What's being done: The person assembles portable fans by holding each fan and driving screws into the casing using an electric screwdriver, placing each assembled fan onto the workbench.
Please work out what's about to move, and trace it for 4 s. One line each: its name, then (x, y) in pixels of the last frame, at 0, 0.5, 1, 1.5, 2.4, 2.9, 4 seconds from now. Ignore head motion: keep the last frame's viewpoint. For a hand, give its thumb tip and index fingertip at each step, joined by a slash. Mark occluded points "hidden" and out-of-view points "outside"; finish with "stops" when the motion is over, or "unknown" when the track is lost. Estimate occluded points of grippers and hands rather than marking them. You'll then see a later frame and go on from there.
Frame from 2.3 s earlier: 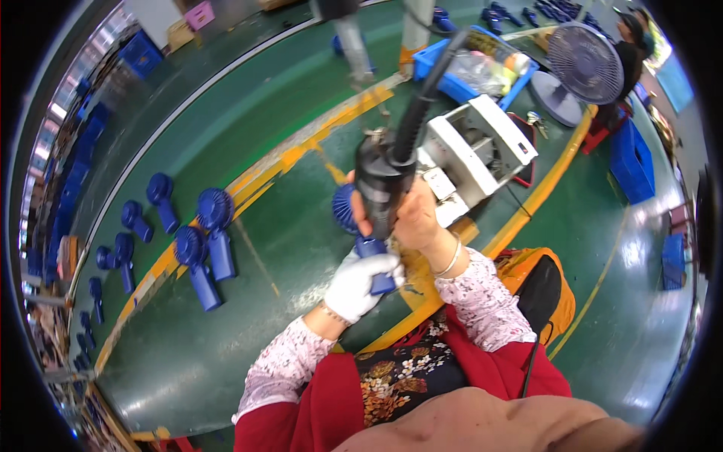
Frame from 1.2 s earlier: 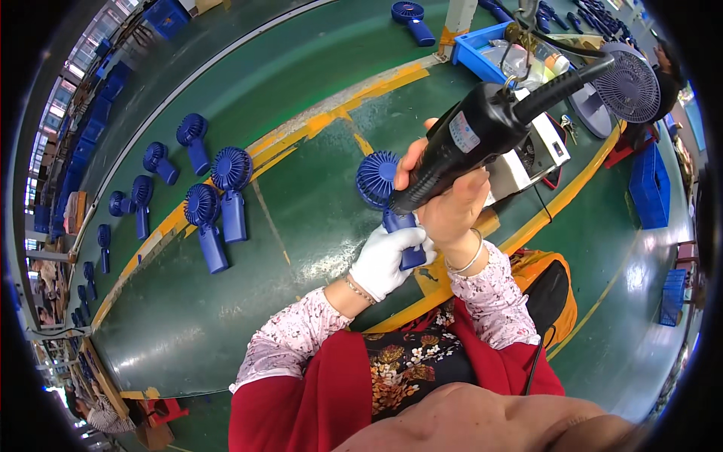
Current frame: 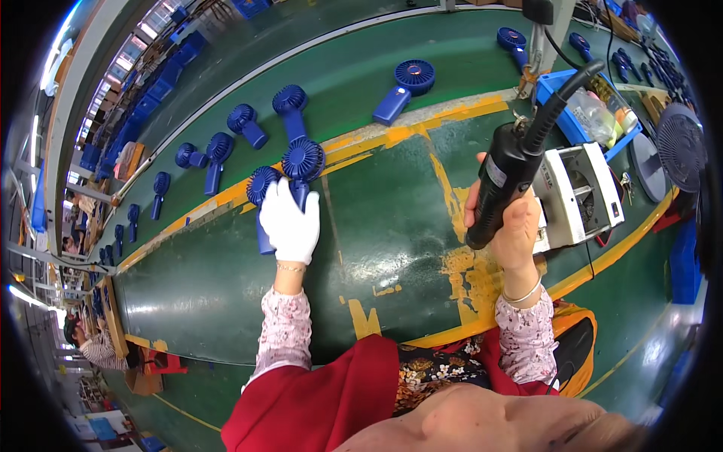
black electric screwdriver: hidden (569, 158) (551, 185) (512, 195) (533, 193) (502, 194) (536, 185)
blue handheld fan: (300, 173) (432, 201) (461, 231) (453, 241) (460, 238) (454, 244) (478, 70)
blue handheld fan: (290, 111) (290, 111) (290, 111) (290, 111) (290, 111) (290, 111) (399, 88)
left hand: (315, 191)/(291, 172) (398, 239)/(416, 207) (469, 254)/(469, 248) (470, 256)/(465, 247) (475, 256)/(482, 250) (483, 282)/(479, 277) (396, 101)/(393, 91)

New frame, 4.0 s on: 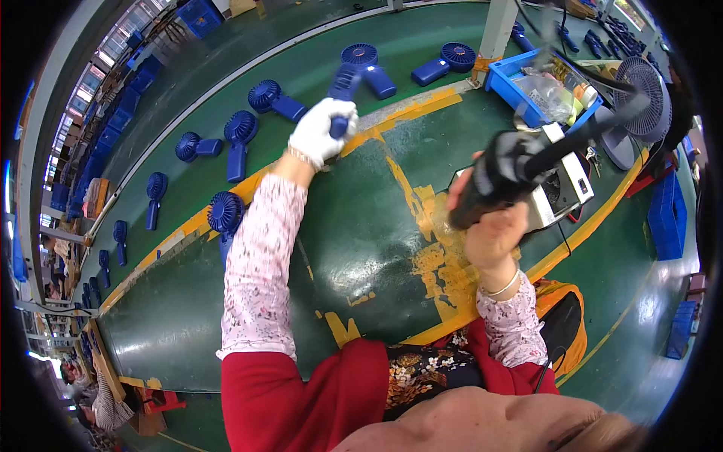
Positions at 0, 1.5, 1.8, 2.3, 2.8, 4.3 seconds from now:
black electric screwdriver: (495, 177) (510, 173) (527, 161) (470, 191) (523, 187) (511, 179)
blue handheld fan: (342, 97) (422, 245) (427, 243) (420, 244) (427, 200) (484, 28)
blue handheld fan: (275, 101) (275, 101) (275, 101) (275, 101) (275, 101) (423, 237)
left hand: (344, 108)/(341, 99) (438, 255)/(440, 246) (441, 257)/(448, 245) (451, 275)/(453, 254) (431, 219)/(429, 215) (443, 259)/(436, 244)
right hand: (503, 222)/(477, 155) (518, 220)/(490, 150) (531, 201)/(502, 144) (484, 234)/(447, 164) (535, 219)/(478, 150) (530, 221)/(487, 148)

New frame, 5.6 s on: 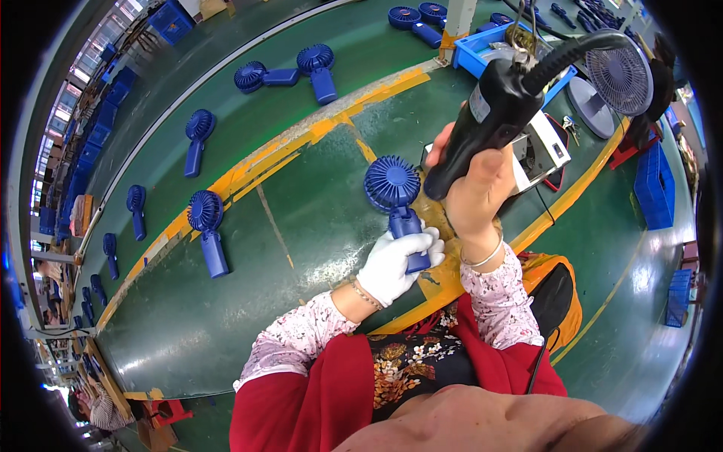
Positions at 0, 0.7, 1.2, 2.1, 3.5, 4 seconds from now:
black electric screwdriver: (483, 124) (427, 156) (402, 160) (407, 160) (481, 130) (480, 109)
blue handheld fan: (399, 210) (396, 214) (390, 34) (424, 9) stops
blue handheld fan: (319, 71) (319, 71) (319, 71) (323, 82) (188, 257) (188, 257)
blue handheld fan: (264, 77) (264, 77) (264, 77) (264, 77) (394, 192) (400, 196)
left hand: (428, 238)/(427, 227) (428, 250)/(429, 238) (387, 77)/(372, 56) (316, 121)/(296, 102) (421, 225)/(414, 218) (425, 229)/(422, 224)
right hand: (491, 156)/(463, 109) (455, 189)/(402, 137) (431, 190)/(388, 160) (421, 192)/(395, 145) (505, 165)/(455, 107) (472, 141)/(472, 100)

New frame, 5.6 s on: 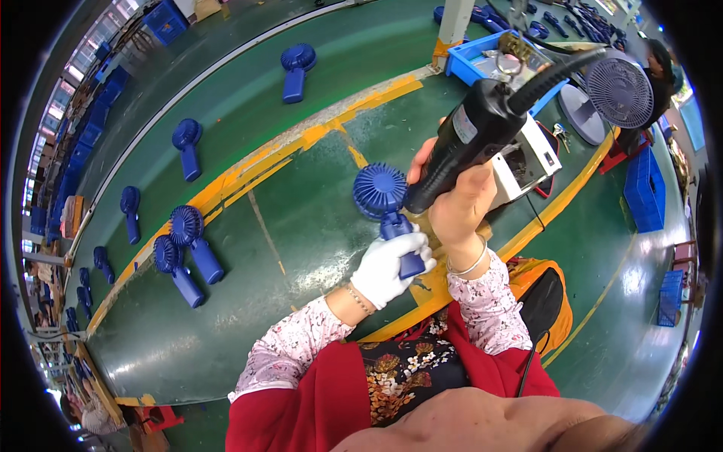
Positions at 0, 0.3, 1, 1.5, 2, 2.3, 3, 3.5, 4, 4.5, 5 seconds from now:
black electric screwdriver: (465, 141) (429, 165) (432, 156) (414, 158) (484, 113) (503, 134) (453, 152) (431, 157) (478, 124) (438, 155) (479, 157)
blue handheld fan: (389, 217) (385, 222) (395, 88) (410, 49) stops
blue handheld fan: (296, 70) (296, 70) (296, 70) (336, 74) (389, 215) (392, 222) (380, 229) (384, 234) (386, 226) (377, 229) (379, 187)
left hand: (416, 240)/(418, 233) (424, 260)/(427, 246) (376, 124)/(374, 114) (323, 98)/(323, 83) (382, 237)/(387, 219) (401, 239)/(402, 233) (408, 239)/(406, 232) (406, 246)/(408, 241) (413, 240)/(413, 234) (416, 260)/(421, 243) (390, 212)/(390, 206)
right hand: (478, 177)/(446, 123) (451, 201)/(408, 144) (405, 205)/(421, 137) (383, 192)/(407, 150) (430, 138)/(464, 116) (443, 144)/(480, 127) (397, 177)/(423, 146) (383, 196)/(398, 155) (423, 148)/(454, 122) (388, 183)/(413, 152) (414, 172)/(442, 127)

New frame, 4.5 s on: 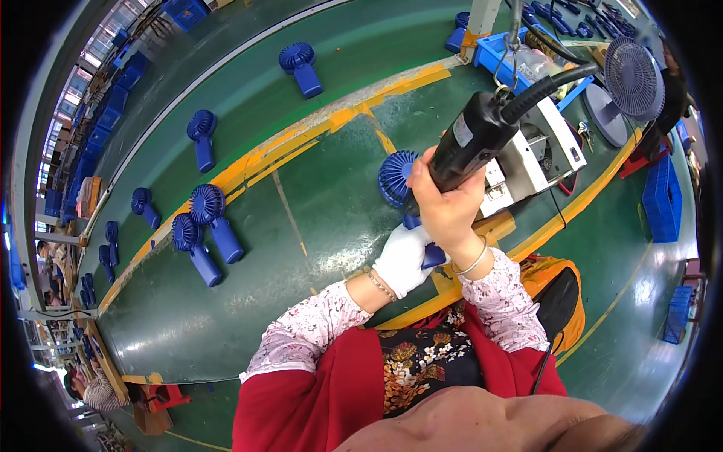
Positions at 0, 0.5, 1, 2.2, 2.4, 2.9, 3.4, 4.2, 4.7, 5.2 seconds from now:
black electric screwdriver: (469, 142) (510, 145) (428, 161) (464, 146) (449, 147) (516, 102) (476, 152) (437, 139) (517, 129) (507, 142)
blue handheld fan: (410, 207) (416, 165) (403, 25) stops
blue handheld fan: (300, 68) (300, 68) (328, 56) (407, 206) (403, 210) (406, 205) (401, 212) (371, 48) stops
blue handheld fan: (202, 138) (202, 138) (202, 138) (202, 138) (202, 138) (202, 138) (202, 138) (272, 81) (327, 100) (398, 208)
left hand: (439, 248)/(446, 231) (417, 197)/(417, 192) (334, 85)/(323, 67) (433, 232)/(429, 220) (431, 238)/(431, 223) (420, 223)/(427, 214) (434, 230)/(436, 218) (331, 96)/(310, 80) (328, 121)/(336, 113) (425, 230)/(422, 218)
right hand: (418, 166)/(445, 137) (446, 156)/(474, 114) (397, 193)/(417, 145) (416, 167)/(441, 142) (409, 179)/(424, 135) (467, 124)/(503, 105) (414, 174)/(442, 139) (404, 179)/(421, 144) (458, 140)/(492, 122) (442, 159)/(475, 125)

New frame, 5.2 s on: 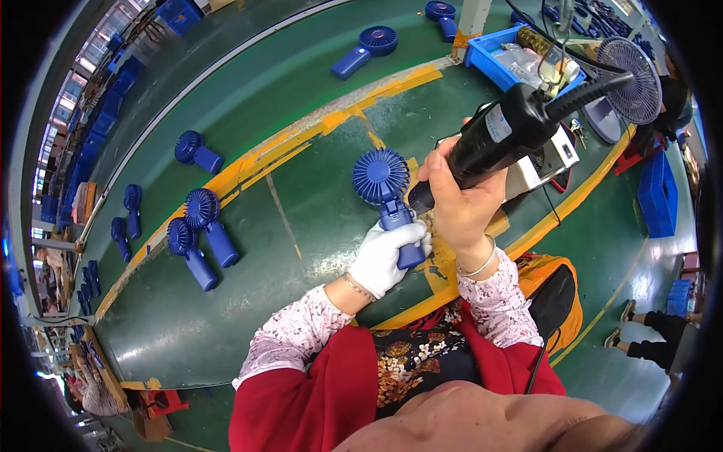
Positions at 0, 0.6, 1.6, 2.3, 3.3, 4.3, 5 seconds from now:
black electric screwdriver: (497, 138) (439, 146) (519, 111) (450, 157) (501, 122) (492, 143) (426, 136)
blue handheld fan: (390, 205) (391, 217) (392, 209) (391, 214) (398, 208) (405, 169) (378, 29)
blue handheld fan: (198, 151) (198, 151) (198, 151) (198, 151) (198, 151) (198, 151) (288, 86)
left hand: (419, 229)/(415, 216) (420, 237)/(418, 228) (426, 235)/(423, 223) (427, 245)/(425, 237) (431, 241)/(427, 224) (410, 197)/(406, 188) (288, 91)/(288, 94)
right hand: (433, 156)/(465, 122) (398, 185)/(410, 138) (468, 125)/(491, 116) (401, 180)/(426, 141) (446, 136)/(470, 122) (420, 166)/(443, 127) (410, 167)/(446, 126)

